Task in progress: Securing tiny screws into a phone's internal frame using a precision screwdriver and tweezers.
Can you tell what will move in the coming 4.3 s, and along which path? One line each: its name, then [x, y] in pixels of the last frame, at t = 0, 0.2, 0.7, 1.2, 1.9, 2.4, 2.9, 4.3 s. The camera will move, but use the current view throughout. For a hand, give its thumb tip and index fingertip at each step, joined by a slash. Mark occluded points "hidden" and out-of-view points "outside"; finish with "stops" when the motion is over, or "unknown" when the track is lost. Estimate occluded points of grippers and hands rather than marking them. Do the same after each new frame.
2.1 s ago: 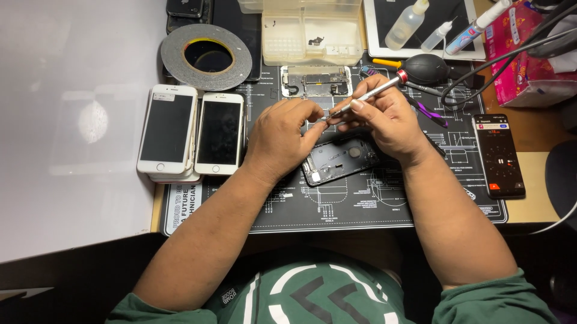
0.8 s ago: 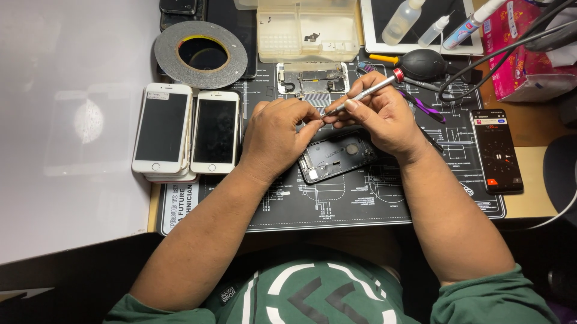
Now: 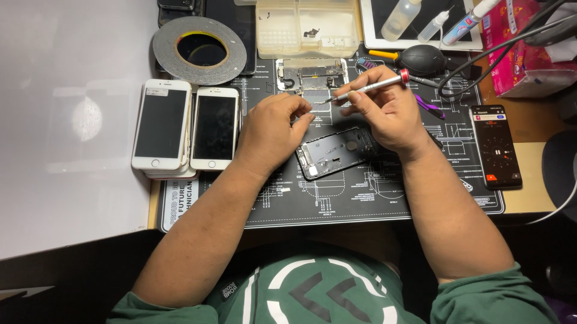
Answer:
silver precision screwdriver with red cap: [368, 88] [391, 97] [347, 175] [331, 171] [331, 171] stops
left hand: [310, 117]/[309, 114] [306, 119]/[306, 121] [301, 137]/[305, 139] [305, 140]/[305, 141] stops
right hand: [354, 93]/[357, 86] [360, 103]/[361, 96] [344, 177]/[347, 172] [333, 181]/[335, 186] [330, 180]/[334, 183] [329, 178]/[335, 179] [329, 176]/[337, 179] [328, 172]/[335, 179]

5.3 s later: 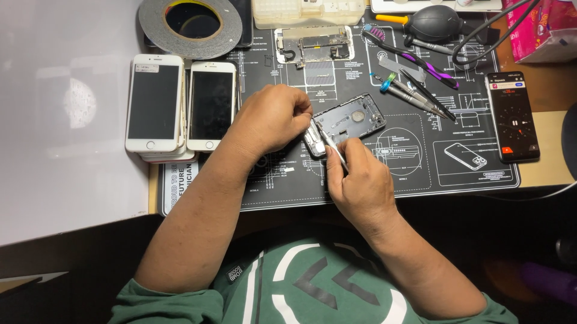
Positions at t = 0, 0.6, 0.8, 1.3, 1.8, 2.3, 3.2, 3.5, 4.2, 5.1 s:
silver precision screwdriver with red cap: [334, 148] [415, 126] [421, 123] [418, 127] [408, 131] [414, 134] [368, 109] [371, 102] [369, 88] [369, 88]
black opened phone frame: [345, 125] [344, 125] [344, 126] [344, 137] [341, 146] stops
left hand: [303, 118]/[305, 122] [332, 156]/[310, 116] [324, 155]/[310, 117] [324, 165]/[311, 122] [310, 75]/[310, 84] [313, 67]/[312, 82] [312, 61]/[311, 70] [319, 64]/[312, 70] [326, 67]/[321, 49] [318, 58]/[321, 45]
right hand: [330, 149]/[338, 156] [413, 128]/[413, 140] [419, 121]/[420, 133] [411, 123]/[416, 133] [400, 131]/[406, 131] [398, 132]/[406, 131] [369, 102]/[372, 97] [365, 102]/[368, 96] [345, 64]/[335, 53] [345, 60]/[342, 65]

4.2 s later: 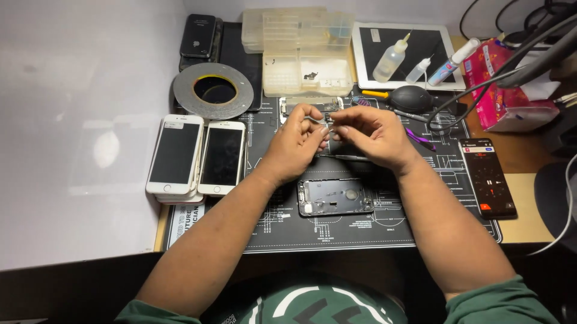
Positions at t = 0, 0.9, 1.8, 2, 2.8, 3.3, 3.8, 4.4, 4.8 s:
left hand: [323, 129]/[319, 116] [316, 123]/[319, 113] [318, 128]/[316, 110] [320, 129]/[318, 110] [321, 117]/[327, 115] [322, 117]/[328, 116] [321, 119]/[329, 117] stops
right hand: [338, 128]/[330, 120] [338, 125]/[337, 128] [335, 127]/[333, 130] [337, 125]/[335, 127] [335, 118]/[329, 120] [333, 120]/[331, 118] [329, 127]/[329, 128] [335, 122]/[336, 127] [329, 133]/[325, 131]

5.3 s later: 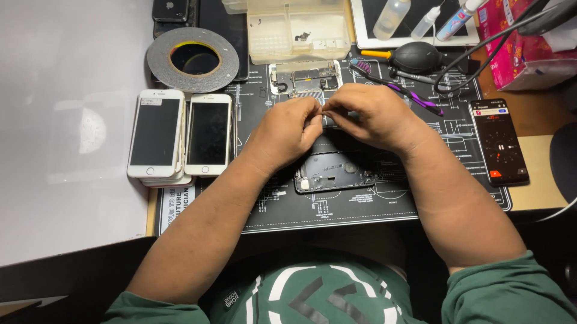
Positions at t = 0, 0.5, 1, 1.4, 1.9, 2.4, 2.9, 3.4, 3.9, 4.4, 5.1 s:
silver precision screwdriver with red cap: [335, 128] [335, 128] [335, 128] [335, 128] [335, 128] [335, 128] [335, 128] [335, 128] [339, 145] [335, 159] [328, 186]
left hand: [320, 116]/[315, 121] [320, 119]/[320, 121] [319, 161]/[318, 154] [320, 158]/[320, 155] [321, 155]/[318, 156] [322, 154]/[317, 155] [323, 153]/[315, 154] [321, 151]/[318, 152] [315, 162]/[307, 166] [311, 164]/[306, 170] [307, 165]/[305, 168]
right hand: [328, 110]/[326, 109] [344, 128]/[344, 126] [332, 154]/[339, 155] [332, 154]/[338, 154] [338, 150]/[342, 153] [334, 155]/[337, 155] [336, 154]/[340, 154] [372, 124]/[371, 121] [355, 131]/[358, 126] [343, 125]/[345, 123] [352, 143]/[355, 141]

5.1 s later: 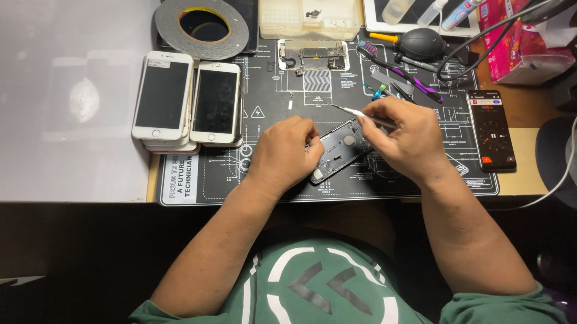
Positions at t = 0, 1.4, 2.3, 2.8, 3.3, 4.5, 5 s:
silver precision screwdriver with red cap: [368, 118] [361, 134] [364, 133] [362, 133] [360, 134] [362, 140] [381, 132]
left hand: [313, 139]/[311, 143] [319, 128]/[325, 123] [319, 130]/[325, 126] [319, 132]/[324, 128] [319, 133]/[324, 129] [304, 120]/[309, 122] [301, 119]/[306, 125]
right hand: [360, 118]/[363, 117] [357, 142]/[360, 136] [360, 142]/[359, 137] [361, 143]/[361, 139] [360, 144]/[360, 140] [377, 150]/[381, 142] [394, 140]/[403, 137]

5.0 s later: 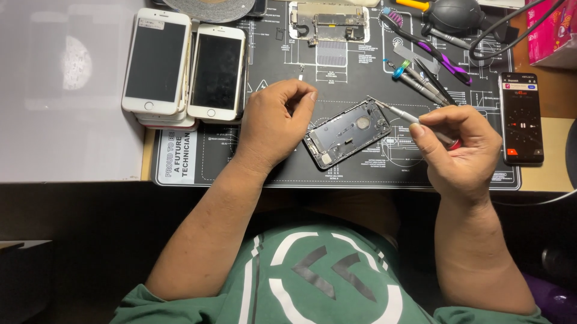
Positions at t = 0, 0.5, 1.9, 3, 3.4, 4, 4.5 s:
silver precision screwdriver with red cap: [413, 121] [392, 134] [377, 142] [370, 144] [379, 144] [435, 140] [436, 155]
black opened phone frame: [346, 134] [346, 134] [355, 133] [357, 133] [357, 133] [365, 123] [367, 125]
left hand: [311, 97]/[316, 104] [310, 96]/[317, 101] [335, 114]/[325, 119] [337, 113]/[329, 118] [337, 113]/[328, 117] [327, 106]/[336, 121] [327, 110]/[334, 128]
right hand: [414, 126]/[424, 122] [395, 140]/[404, 132] [379, 144]/[383, 145] [369, 148]/[377, 155] [380, 147]/[386, 153] [440, 146]/[455, 152] [436, 160]/[447, 155]

